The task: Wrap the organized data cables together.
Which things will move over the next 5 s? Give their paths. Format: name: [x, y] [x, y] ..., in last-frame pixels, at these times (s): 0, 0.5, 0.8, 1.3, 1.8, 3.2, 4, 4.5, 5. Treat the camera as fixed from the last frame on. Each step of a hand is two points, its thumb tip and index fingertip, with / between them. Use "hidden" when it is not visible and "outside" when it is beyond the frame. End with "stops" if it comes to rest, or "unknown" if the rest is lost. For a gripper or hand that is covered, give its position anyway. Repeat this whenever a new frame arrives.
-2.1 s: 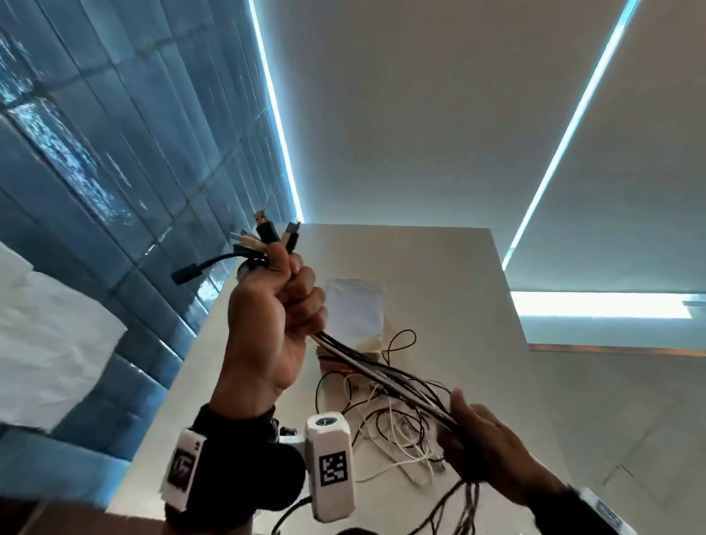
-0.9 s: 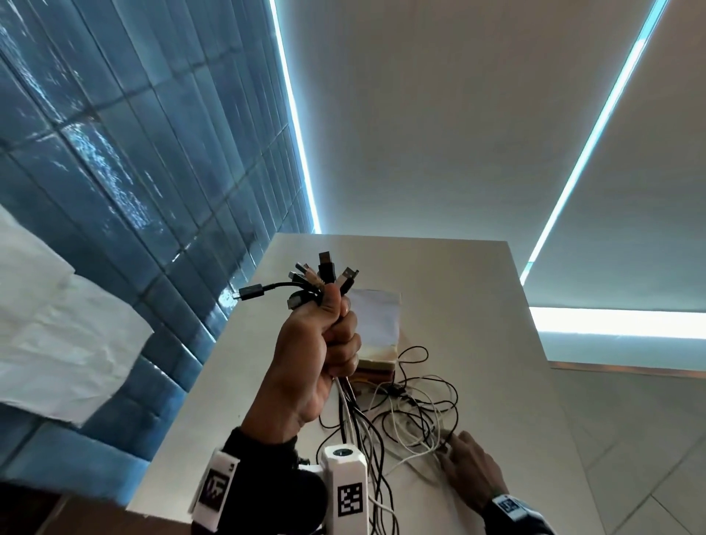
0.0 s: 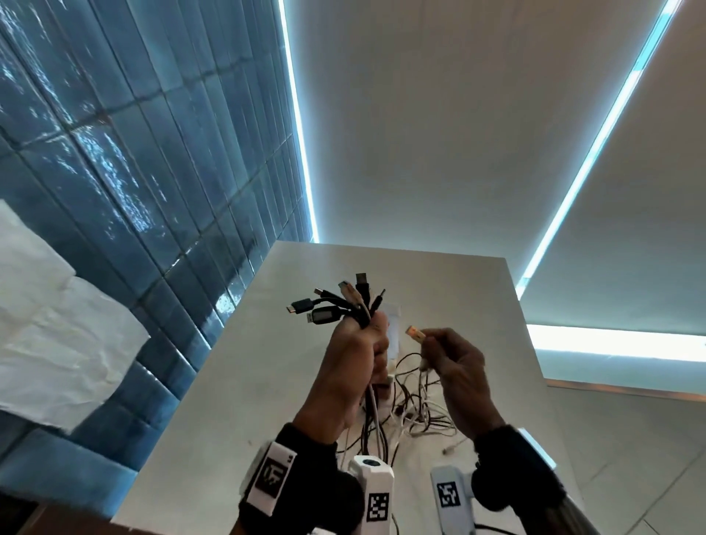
bundle of data cables: [371, 395] [369, 402] [363, 407] [349, 389] [322, 367] [334, 369] [365, 381] [354, 380] [336, 377]
white data cable: [425, 397] [410, 414] [406, 418] [394, 409] [389, 392] [390, 385] [396, 370] [389, 384] [390, 395]
left hand: [383, 315]/[376, 332] [391, 309]/[386, 335] [373, 298]/[383, 334] [355, 297]/[354, 321] [304, 274]/[302, 314] [319, 282]/[317, 311] [359, 313]/[392, 342] [334, 299]/[339, 321] [316, 293]/[314, 322]
right hand: [424, 342]/[416, 339] [399, 344]/[395, 356] [386, 348]/[381, 364] [382, 368]/[382, 385] [391, 378]/[389, 395] [390, 379]/[390, 396] [396, 346]/[400, 359] [387, 379]/[388, 403] [387, 391]/[393, 416]

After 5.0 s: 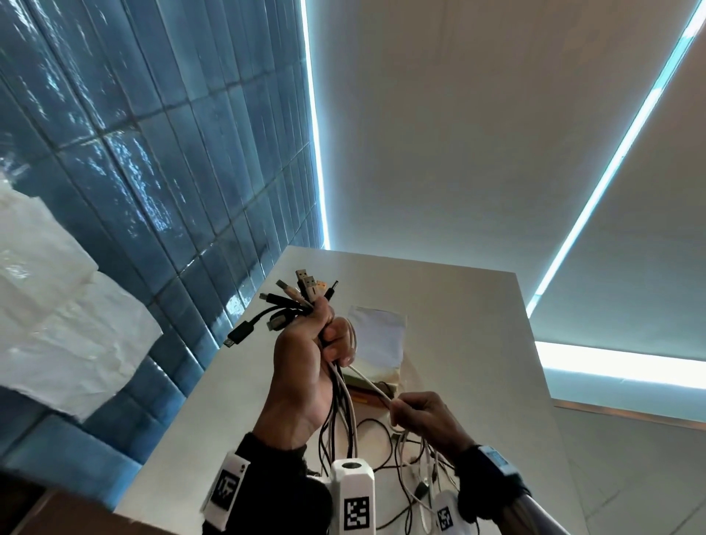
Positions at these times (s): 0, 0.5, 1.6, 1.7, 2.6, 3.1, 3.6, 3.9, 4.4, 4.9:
bundle of data cables: [339, 381] [330, 379] [345, 392] [342, 392] [347, 395] [355, 388] [348, 391] [344, 386] [324, 376] [265, 360]
white data cable: [392, 403] [403, 401] [389, 401] [388, 401] [413, 369] [387, 387] [383, 396] [392, 389] [376, 412] [348, 404]
thin black cable: [395, 458] [395, 458] [404, 481] [403, 484] [407, 454] [398, 463] [394, 457] [382, 429] [383, 433] [356, 419]
left hand: [323, 297]/[320, 326] [321, 301]/[318, 323] [333, 313]/[331, 340] [326, 310]/[322, 337] [350, 323]/[353, 346] [341, 309]/[349, 328] [338, 314]/[337, 335] [325, 305]/[327, 327] [298, 295]/[300, 316] [219, 279]/[225, 297]
right hand: [389, 399]/[394, 424] [403, 396]/[407, 414] [388, 400]/[404, 430] [388, 400]/[402, 430] [417, 373]/[411, 384] [392, 388]/[393, 412] [385, 397]/[399, 424] [391, 415]/[390, 392] [424, 403]/[427, 413] [523, 445]/[520, 448]

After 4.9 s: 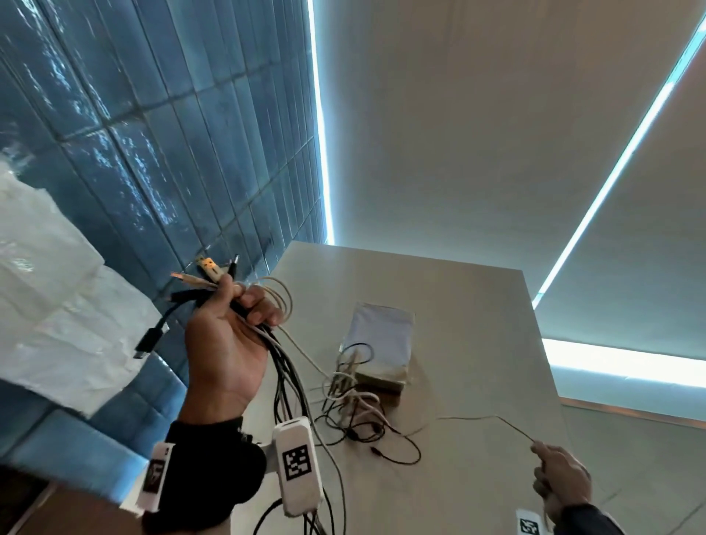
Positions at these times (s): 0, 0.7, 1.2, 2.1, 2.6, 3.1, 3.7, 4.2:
bundle of data cables: [278, 359] [326, 361] [309, 364] [330, 380] [349, 381] [342, 377] [334, 373] [321, 368]
white data cable: [359, 403] [358, 403] [362, 378] [379, 352] [369, 369] [377, 379] [384, 384] [348, 408]
thin black cable: [364, 417] [368, 435] [373, 455] [395, 435] [391, 441] [388, 443] [394, 444] [371, 442]
left hand: [231, 276]/[237, 293] [285, 270]/[293, 295] [274, 280]/[279, 304] [333, 312]/[331, 329] [334, 310]/[339, 327] [331, 299]/[328, 325] [312, 294]/[312, 316] [290, 284]/[295, 307]
right hand: [532, 445]/[529, 448] [368, 380]/[361, 356] [357, 389]/[372, 399] [397, 342]/[387, 356] [376, 369]/[374, 388] [380, 381]/[399, 408] [380, 409]/[387, 407] [351, 438]/[352, 405]

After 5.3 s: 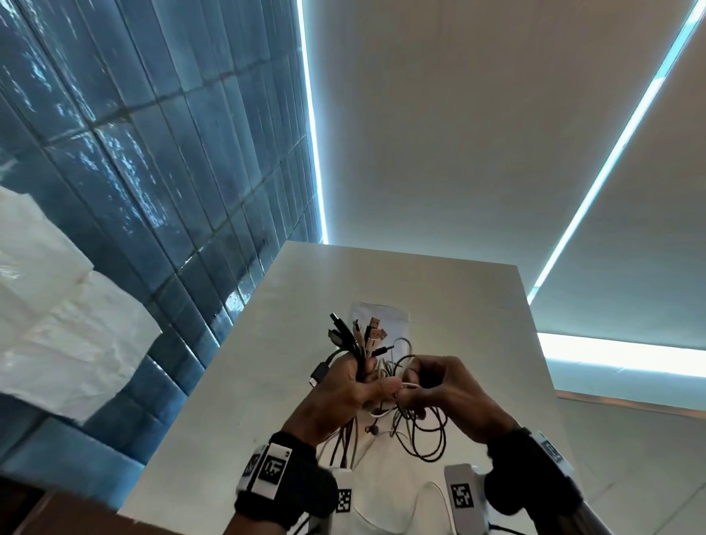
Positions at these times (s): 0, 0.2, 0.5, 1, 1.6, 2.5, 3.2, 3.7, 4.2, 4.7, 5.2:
bundle of data cables: [355, 381] [354, 380] [353, 380] [354, 378] [362, 397] [363, 396] [359, 393] [348, 394] [350, 397] [345, 397] [334, 395]
white data cable: [397, 384] [396, 383] [388, 372] [391, 385] [394, 378] [390, 375] [387, 377] [405, 373] [409, 374] [405, 381] [424, 375]
thin black cable: [419, 425] [418, 427] [419, 430] [416, 442] [416, 425] [415, 421] [416, 414] [418, 414] [414, 415] [413, 425] [424, 408]
left hand: [398, 381]/[367, 380] [391, 384]/[365, 379] [391, 382]/[364, 373] [386, 384]/[361, 364] [377, 376]/[354, 356] [380, 374]/[354, 353] [376, 365]/[352, 351] [380, 384]/[353, 357] [385, 385]/[355, 357] [375, 380]/[346, 356] [361, 361]/[328, 352]
right hand: [397, 397]/[416, 391] [404, 387]/[409, 386] [415, 371]/[405, 364] [410, 374]/[401, 369] [399, 381]/[397, 379] [400, 373]/[397, 376] [417, 366]/[417, 368] [418, 360]/[415, 361] [420, 357]/[424, 363] [411, 364]/[421, 373] [452, 342]/[457, 355]

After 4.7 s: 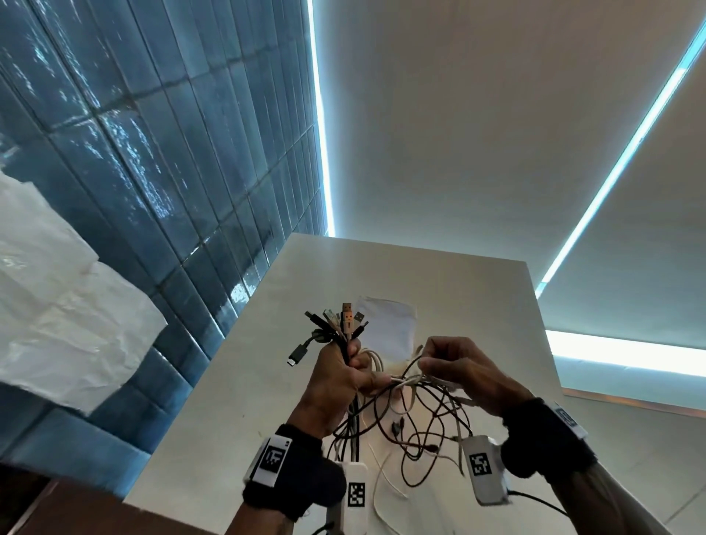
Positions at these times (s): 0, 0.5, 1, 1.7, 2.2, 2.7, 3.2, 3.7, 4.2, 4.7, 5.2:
bundle of data cables: [352, 395] [341, 393] [383, 404] [346, 392] [346, 394] [344, 393] [333, 392] [322, 388] [326, 388] [311, 386] [298, 390]
white data cable: [414, 381] [433, 375] [433, 359] [407, 354] [411, 367] [423, 364] [405, 343] [418, 335] [422, 361] [419, 349] [431, 341]
thin black cable: [421, 425] [433, 409] [437, 411] [413, 403] [400, 412] [398, 400] [398, 379] [388, 379] [411, 390] [419, 377] [424, 379]
left hand: [382, 378]/[354, 354] [369, 358]/[336, 349] [426, 387]/[387, 363] [362, 362]/[338, 345] [364, 365]/[345, 345] [357, 364]/[339, 344] [349, 357]/[320, 338] [334, 360]/[307, 337] [339, 362]/[314, 339] [324, 361]/[298, 340] [309, 363]/[283, 341]
right hand: [420, 363]/[430, 372] [463, 342]/[468, 355] [455, 332]/[455, 343] [428, 333]/[434, 330] [419, 341]/[424, 336] [420, 339]/[422, 334] [440, 323]/[440, 305] [459, 321]/[461, 311] [466, 364]/[500, 371] [477, 349]/[517, 353] [505, 329]/[546, 333]

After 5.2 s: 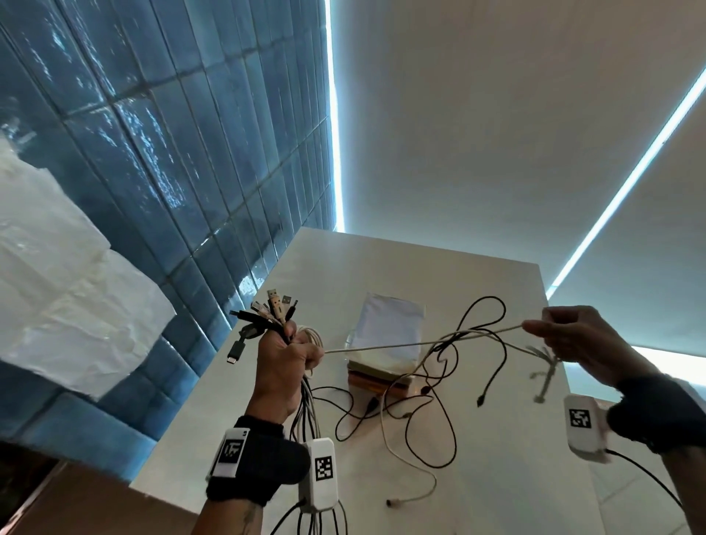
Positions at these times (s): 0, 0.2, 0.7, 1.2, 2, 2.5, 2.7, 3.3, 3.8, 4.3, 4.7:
bundle of data cables: [304, 386] [303, 386] [295, 393] [309, 399] [336, 393] [284, 391] [284, 389] [296, 387] [310, 387] [315, 384] [320, 374]
white data cable: [441, 342] [444, 340] [464, 318] [470, 358] [422, 356] [452, 315] [466, 302] [445, 277] [378, 399] [377, 381] [377, 377]
thin black cable: [432, 381] [435, 382] [441, 382] [448, 409] [433, 440] [386, 422] stops
left hand: [316, 359]/[291, 336] [314, 360]/[290, 339] [305, 363]/[285, 344] [333, 362]/[313, 349] [371, 359]/[351, 362] [302, 349]/[287, 343] [300, 349]/[285, 342] [317, 349]/[284, 338] [337, 336]/[298, 335] [330, 319]/[303, 326] [329, 303]/[302, 322]
right hand: [518, 333]/[561, 338] [519, 327]/[563, 339] [578, 283]/[604, 294] [513, 292]/[526, 308] [439, 361]/[444, 363] [527, 298]/[561, 315] [575, 273]/[602, 292] [526, 288]/[537, 314] [447, 375]/[446, 353] [370, 381]/[366, 403] [388, 374]/[397, 404]

